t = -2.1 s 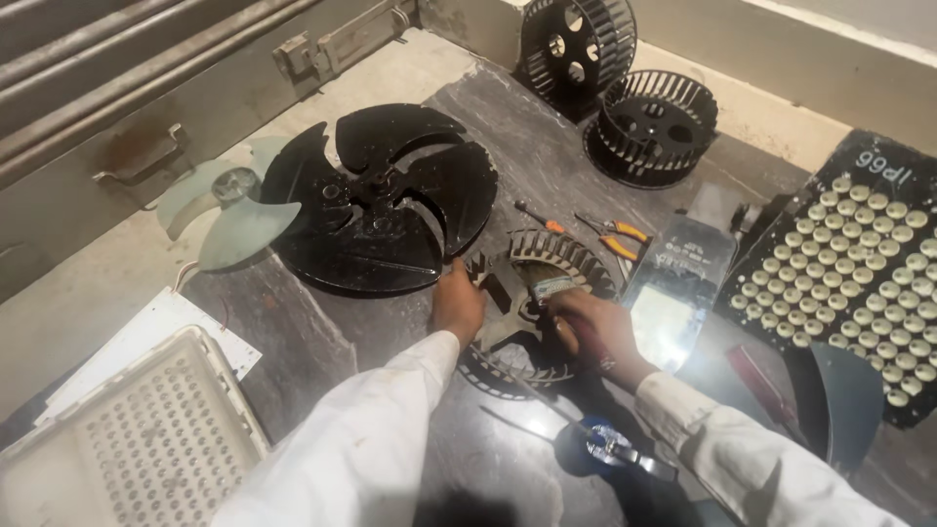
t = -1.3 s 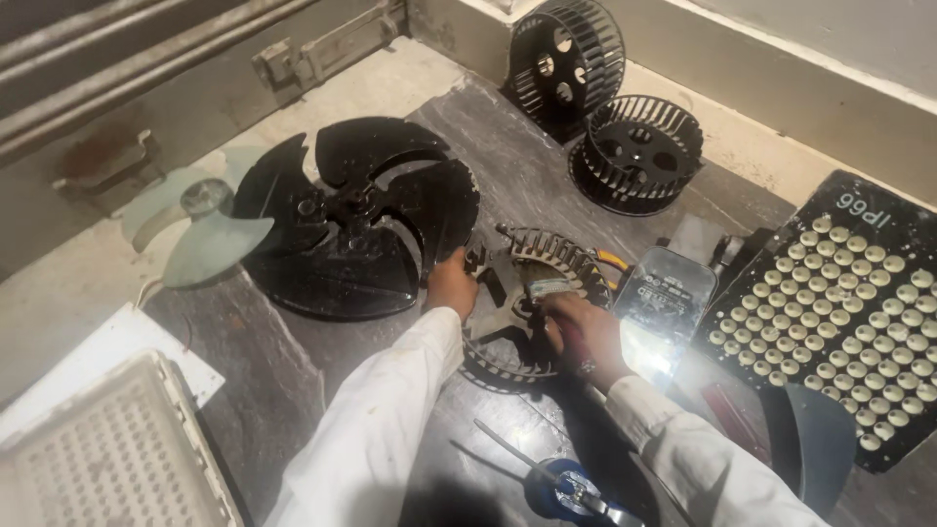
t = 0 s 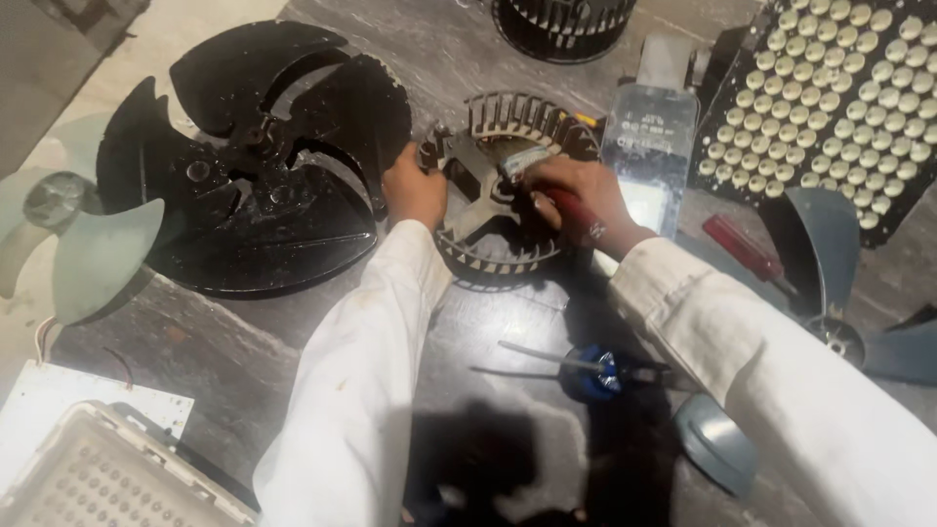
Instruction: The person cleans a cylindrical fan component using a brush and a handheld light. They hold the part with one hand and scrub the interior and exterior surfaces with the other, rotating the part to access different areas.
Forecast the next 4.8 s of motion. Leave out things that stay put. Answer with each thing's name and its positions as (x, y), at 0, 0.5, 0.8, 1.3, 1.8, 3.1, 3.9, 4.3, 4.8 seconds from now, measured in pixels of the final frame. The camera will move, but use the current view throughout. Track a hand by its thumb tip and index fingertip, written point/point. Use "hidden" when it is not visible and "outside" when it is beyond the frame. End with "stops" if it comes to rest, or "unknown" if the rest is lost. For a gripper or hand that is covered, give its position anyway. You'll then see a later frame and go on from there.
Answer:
red-handled paintbrush: (548, 187) (558, 180) (556, 179) (551, 175) (547, 175) stops
left hand: (433, 167)/(421, 145) (447, 162)/(439, 155) (447, 163)/(439, 156) (442, 160)/(435, 154) (440, 160)/(429, 155) (438, 159)/(420, 139) stops
right hand: (538, 200)/(530, 183) (547, 195)/(539, 181) (546, 195)/(538, 178) (542, 189)/(533, 171) (539, 192)/(531, 176) (524, 181)/(526, 162) (527, 182)/(525, 165) stops

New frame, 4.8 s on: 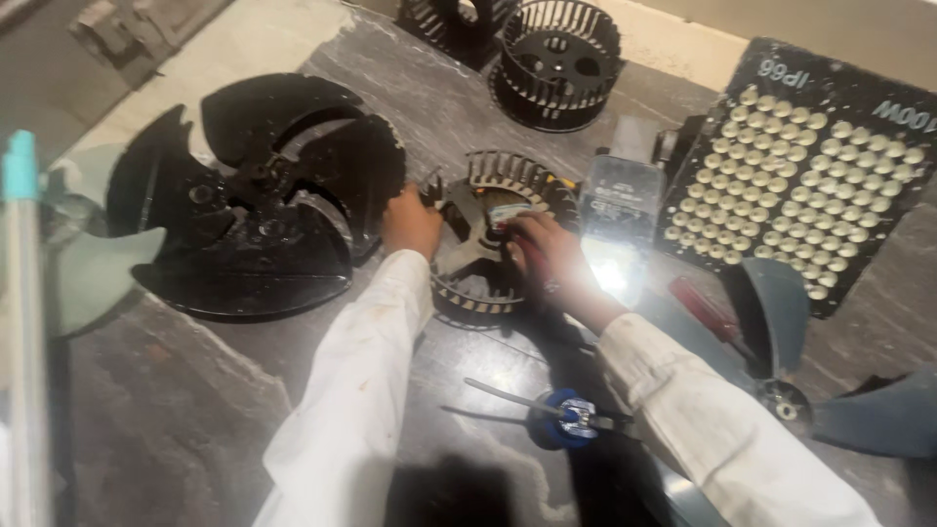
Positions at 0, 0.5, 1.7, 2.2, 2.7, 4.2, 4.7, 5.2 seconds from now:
black cylindrical blower wheel: (495, 237) (500, 236) (494, 236) (485, 247) (483, 251) (482, 253) (483, 253) (468, 250)
red-handled paintbrush: (521, 234) (525, 238) (550, 204) (518, 192) (495, 219) (513, 202) (517, 213) (498, 212)
left hand: (433, 208)/(419, 193) (437, 209)/(425, 190) (431, 216)/(420, 196) (426, 231)/(409, 213) (423, 226)/(405, 211) (415, 212)/(402, 219) (423, 229)/(410, 225) (398, 238)/(387, 235)
right hand: (512, 246)/(510, 226) (515, 244)/(513, 224) (556, 220)/(532, 208) (512, 191)/(501, 192) (484, 219)/(481, 224) (487, 207)/(484, 221) (486, 216)/(491, 226) (479, 227)/(475, 207)

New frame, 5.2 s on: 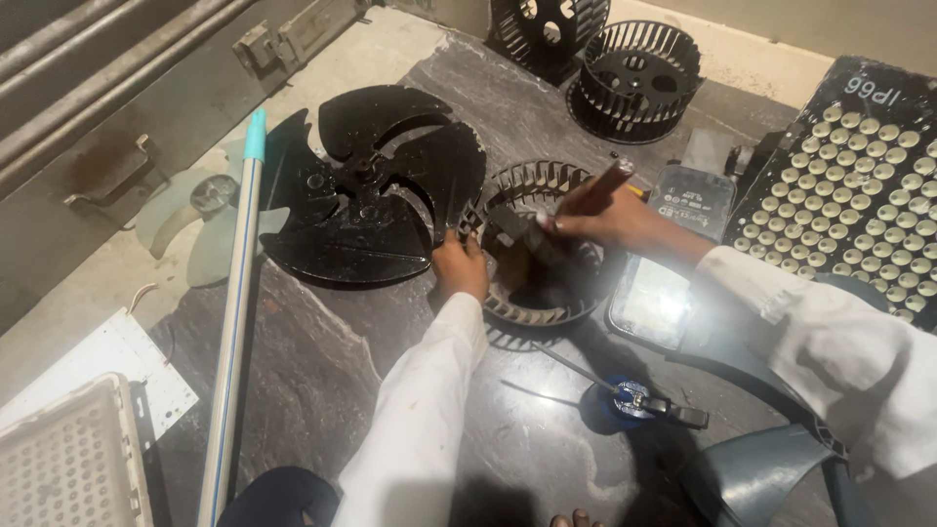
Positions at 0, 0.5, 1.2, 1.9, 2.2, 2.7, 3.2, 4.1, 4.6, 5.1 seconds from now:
black cylindrical blower wheel: (537, 250) (537, 237) (546, 246) (539, 279) (539, 281) (538, 283) (538, 279) (550, 255) (547, 268) (545, 267)
red-handled paintbrush: (571, 214) (557, 209) (585, 198) (555, 244) (566, 254) (565, 243) (554, 251) (520, 278) (521, 288) (527, 286)
blue oil can with long spout: (622, 404) (622, 404) (622, 404) (622, 404) (622, 404) (622, 404) (622, 404) (622, 404) (618, 395) (716, 414)
left hand: (475, 234)/(464, 231) (476, 235)/(462, 231) (479, 239)/(463, 229) (466, 226)/(471, 235) (465, 230)/(472, 239) (462, 232)/(471, 245) (463, 228)/(468, 240) (507, 240)/(466, 211) (499, 249)/(457, 216) (487, 247)/(462, 220)
right hand: (552, 225)/(549, 208) (548, 229)/(543, 218) (565, 220)/(557, 209) (548, 235)/(535, 239) (571, 241)/(559, 250) (569, 233)/(559, 240) (553, 241)/(540, 244) (542, 303)/(500, 276) (646, 383)/(645, 360) (691, 359)/(699, 367)

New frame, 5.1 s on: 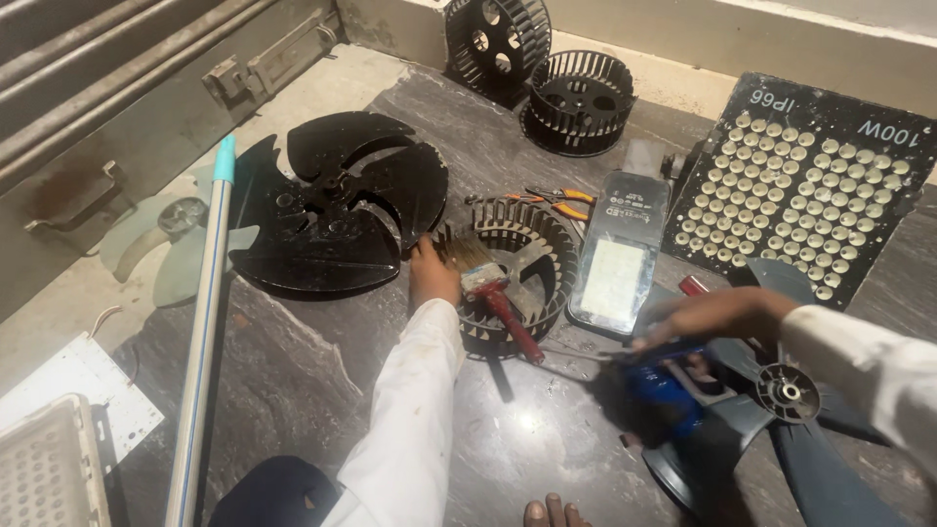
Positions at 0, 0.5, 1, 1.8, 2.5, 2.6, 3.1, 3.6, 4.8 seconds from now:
blue oil can with long spout: (662, 384) (689, 275) (606, 263) (612, 271) (615, 287) (610, 286) (589, 243) (582, 240) (615, 246)
right hand: (645, 348)/(654, 356) (729, 225)/(703, 234) (586, 219)/(585, 225) (577, 228)/(621, 257) (602, 238)/(608, 251) (590, 237)/(601, 246) (548, 194)/(580, 199) (537, 190)/(571, 202) (567, 187)/(602, 199)

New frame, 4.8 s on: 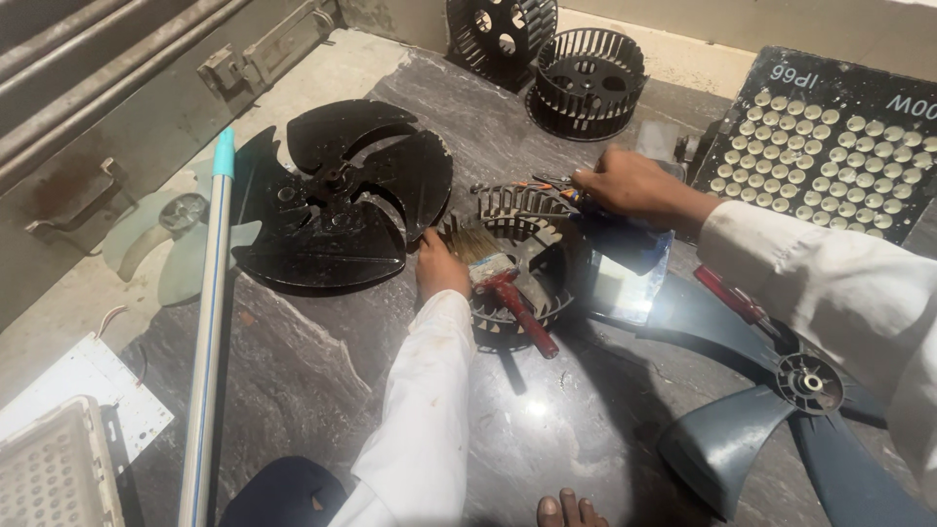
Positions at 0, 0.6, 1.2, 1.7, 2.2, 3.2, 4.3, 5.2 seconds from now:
blue oil can with long spout: (627, 234) (640, 240) (651, 249) (633, 244) (632, 244) (640, 248) (640, 245) (635, 263)
right hand: (575, 173)/(612, 184) (592, 179)/(626, 205) (606, 185)/(635, 204) (587, 181)/(620, 193) (580, 183)/(617, 206) (590, 186)/(624, 208) (593, 185)/(619, 215) (582, 196)/(617, 222)

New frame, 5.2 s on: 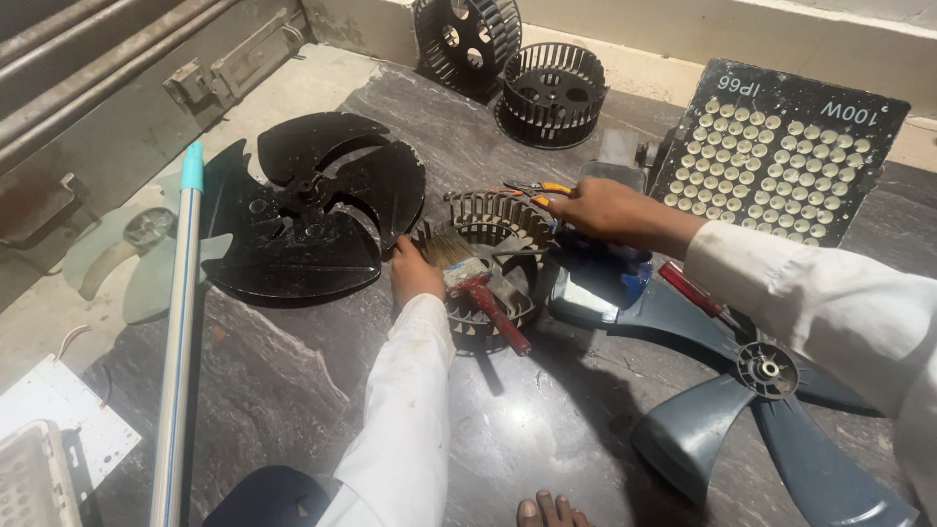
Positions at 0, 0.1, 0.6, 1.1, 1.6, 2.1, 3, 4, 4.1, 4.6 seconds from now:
black cylindrical blower wheel: (488, 269) (489, 269) (488, 270) (488, 261) (489, 261) (490, 261) (488, 262) (489, 250) stops
red-handled paintbrush: (474, 285) (476, 287) (475, 286) (478, 277) (478, 274) (479, 275) (476, 275) (492, 265) stops
blue oil can with long spout: (603, 265) (607, 262) (604, 273) (607, 269) (607, 275) (610, 271) (630, 266) (639, 247) (635, 241) (619, 224)
right hand: (550, 202)/(585, 227) (551, 199)/(592, 226) (557, 212)/(587, 236) (563, 203)/(590, 220) (567, 211)/(593, 225) (566, 210)/(595, 210) (567, 223)/(597, 231) (566, 205)/(603, 178) (559, 202)/(601, 183) (540, 195)/(579, 170)

